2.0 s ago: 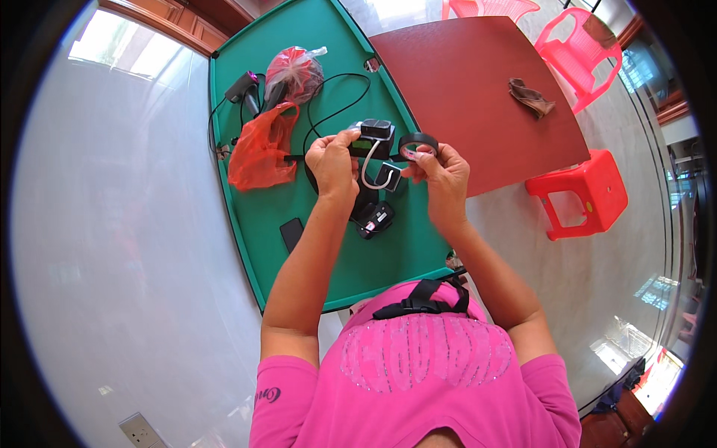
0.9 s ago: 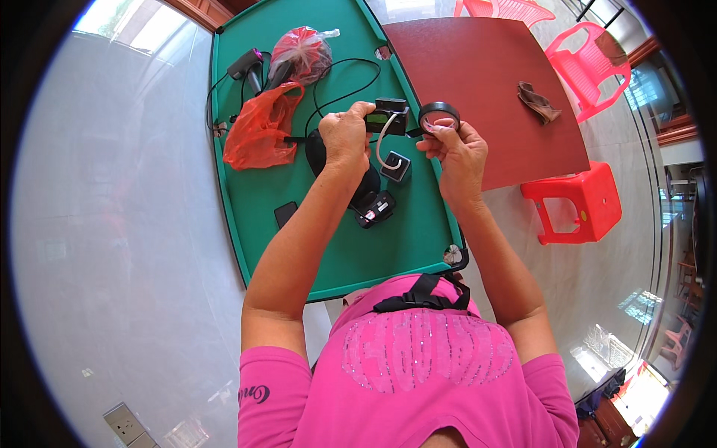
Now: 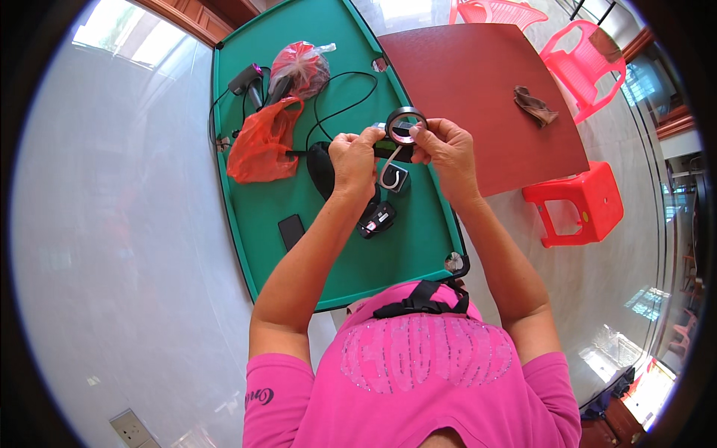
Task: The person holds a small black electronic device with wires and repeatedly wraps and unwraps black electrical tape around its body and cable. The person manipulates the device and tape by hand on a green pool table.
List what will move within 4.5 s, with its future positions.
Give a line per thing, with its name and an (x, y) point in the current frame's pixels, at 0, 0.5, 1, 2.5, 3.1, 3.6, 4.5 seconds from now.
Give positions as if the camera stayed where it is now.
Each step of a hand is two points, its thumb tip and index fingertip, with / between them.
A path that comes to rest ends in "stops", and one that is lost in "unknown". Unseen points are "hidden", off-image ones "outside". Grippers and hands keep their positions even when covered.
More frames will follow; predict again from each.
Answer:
roll of black electrical tape: (407, 125) (391, 126) (391, 131) (379, 135) (378, 142) (372, 151) (368, 151)
left hand: (380, 128)/(364, 137) (370, 132)/(366, 141) (369, 139)/(369, 146) (359, 148)/(365, 154) (371, 154)/(371, 120) (356, 149)/(381, 139) (367, 162)/(391, 153)
right hand: (415, 128)/(415, 129) (409, 139)/(408, 131) (411, 142)/(407, 137) (394, 163)/(404, 129) (391, 169)/(405, 135) (393, 173)/(403, 141) (399, 167)/(399, 135)

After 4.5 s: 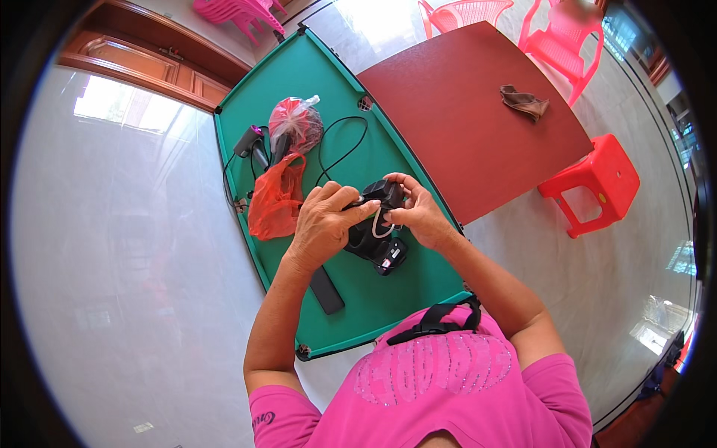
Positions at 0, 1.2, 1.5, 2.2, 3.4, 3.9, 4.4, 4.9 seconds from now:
left hand: (356, 217)/(375, 203) (351, 211)/(366, 197) (349, 210)/(364, 199) (357, 223)/(364, 208) (356, 223)/(360, 208) (360, 220)/(362, 210) (361, 220)/(363, 207) (362, 211)/(366, 192)
right hand: (388, 213)/(385, 180) (387, 204)/(391, 178) (384, 207)/(390, 180) (379, 215)/(388, 185) (380, 217)/(389, 181) (382, 216)/(389, 183) (379, 205)/(388, 182) (382, 191)/(386, 179)

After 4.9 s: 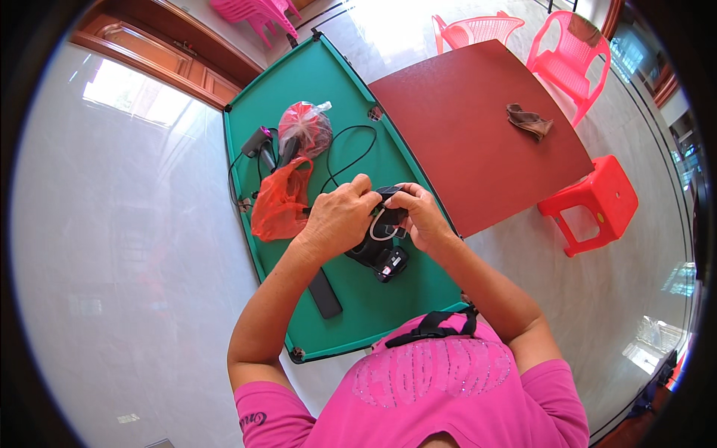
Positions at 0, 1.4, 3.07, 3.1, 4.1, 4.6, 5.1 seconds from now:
roll of black electrical tape: hidden (349, 208) hidden hidden (347, 222) (348, 226) (350, 228)
left hand: (370, 216)/(375, 198) (353, 226)/(361, 208) (368, 220)/(364, 210) (367, 221)/(364, 210) (356, 224)/(362, 215) (360, 234)/(368, 217) (364, 238)/(366, 217)
right hand: (390, 198)/(394, 187) (392, 205)/(394, 196) (381, 196)/(386, 200) (380, 196)/(385, 200) (377, 197)/(386, 188) stops

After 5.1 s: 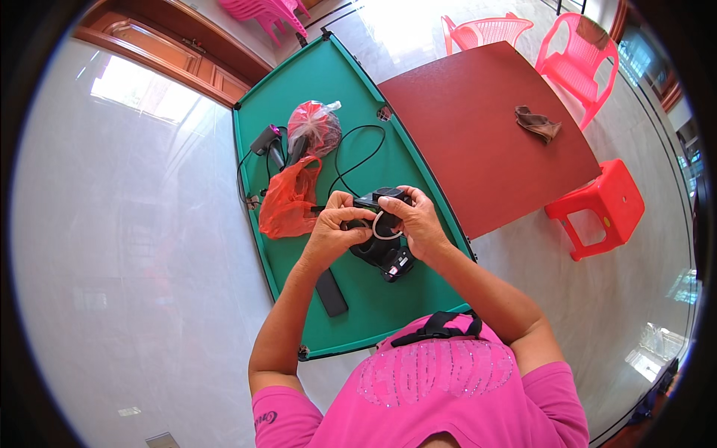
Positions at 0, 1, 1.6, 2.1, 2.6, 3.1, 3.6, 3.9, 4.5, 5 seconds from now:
small black electronic device with cables: (384, 207) (381, 208) (377, 211) (376, 206) (368, 199) (369, 198) (368, 201) (368, 203) (369, 207) (372, 210)
roll of black electrical tape: (357, 227) (359, 234) (364, 244) (370, 240) (382, 231) (398, 214) (404, 210) (406, 210) (403, 209) (407, 212)
left hand: (371, 238)/(374, 217) (341, 200)/(349, 206) (358, 214)/(368, 218) (352, 210)/(365, 211) (344, 206)/(360, 206) (349, 207)/(366, 206) (350, 211)/(362, 209) (350, 214)/(362, 212) (352, 221)/(366, 216) (356, 223)/(366, 219)
right hand: (385, 199)/(394, 189) (382, 207)/(391, 191) (398, 196)/(405, 183) (390, 240)/(382, 237) (389, 234)/(390, 228) (409, 204)/(407, 212) (417, 189)/(416, 205) (418, 188)/(418, 203) (409, 203)/(407, 198) (412, 208)/(411, 202)

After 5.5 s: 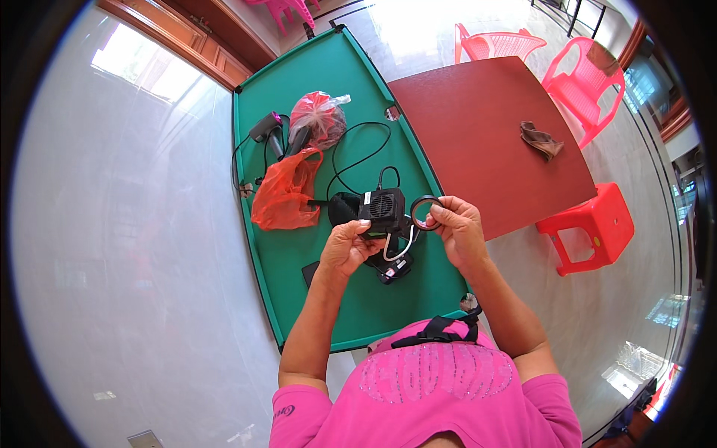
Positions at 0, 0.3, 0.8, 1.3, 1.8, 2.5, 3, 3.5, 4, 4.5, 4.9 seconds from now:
small black electronic device with cables: (382, 212) (384, 212) (393, 217) (397, 219) (400, 221) (395, 218) (396, 219) (402, 222) (402, 223) (402, 220) (405, 216)
roll of black electrical tape: (427, 213) (432, 209) (442, 206) (440, 207) (436, 210) (441, 207) (445, 211) (441, 207) (409, 220) (379, 225) (384, 227)
left hand: (365, 222)/(373, 220) (366, 222)/(373, 220) (374, 217)/(385, 222) (379, 221)/(388, 223) (382, 224)/(390, 224) (380, 217)/(390, 222) (380, 218)/(388, 221) (388, 223)/(395, 228) (392, 224)/(398, 229) (384, 223)/(389, 221) (385, 225)/(392, 223)
right hand: (435, 205)/(434, 204) (439, 202)/(439, 201) (423, 226)/(445, 191) (411, 228)/(429, 214) (415, 234)/(425, 211) (438, 228)/(441, 208) (451, 212)/(454, 189) (453, 201)/(447, 187) (416, 208)/(405, 200) (403, 209)/(387, 196) (424, 214)/(418, 227)

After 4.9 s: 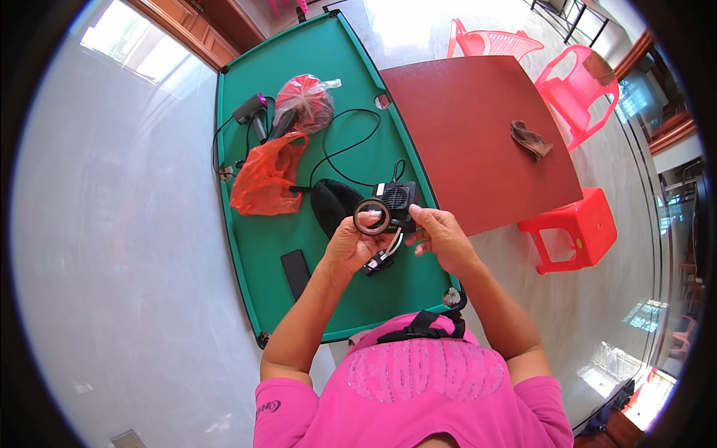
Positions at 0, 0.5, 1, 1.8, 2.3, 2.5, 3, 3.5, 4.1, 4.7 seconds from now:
small black electronic device with cables: (394, 207) (397, 206) (396, 205) (399, 207) (412, 213) (413, 211) (409, 208) (404, 201) (402, 203) (409, 204)
roll of black electrical tape: (372, 217) (378, 225) (374, 225) (391, 211) hidden hidden hidden hidden hidden hidden
left hand: (373, 215)/(381, 213) (356, 202)/(375, 211) (369, 218)/(373, 203) (387, 204)/(405, 197) (423, 205)/(431, 208) (423, 199)/(431, 202) (413, 194)/(421, 195) (397, 217)/(387, 210) (397, 222)/(390, 220) (409, 212)/(396, 208)
right hand: (416, 206)/(408, 219) (412, 214)/(408, 218) (409, 214)/(403, 210) (405, 213)/(399, 210) (408, 219)/(404, 209) (410, 220)/(406, 209) (410, 219)/(404, 208) (411, 212)/(405, 202) (407, 214)/(402, 213) (408, 211)/(400, 209)

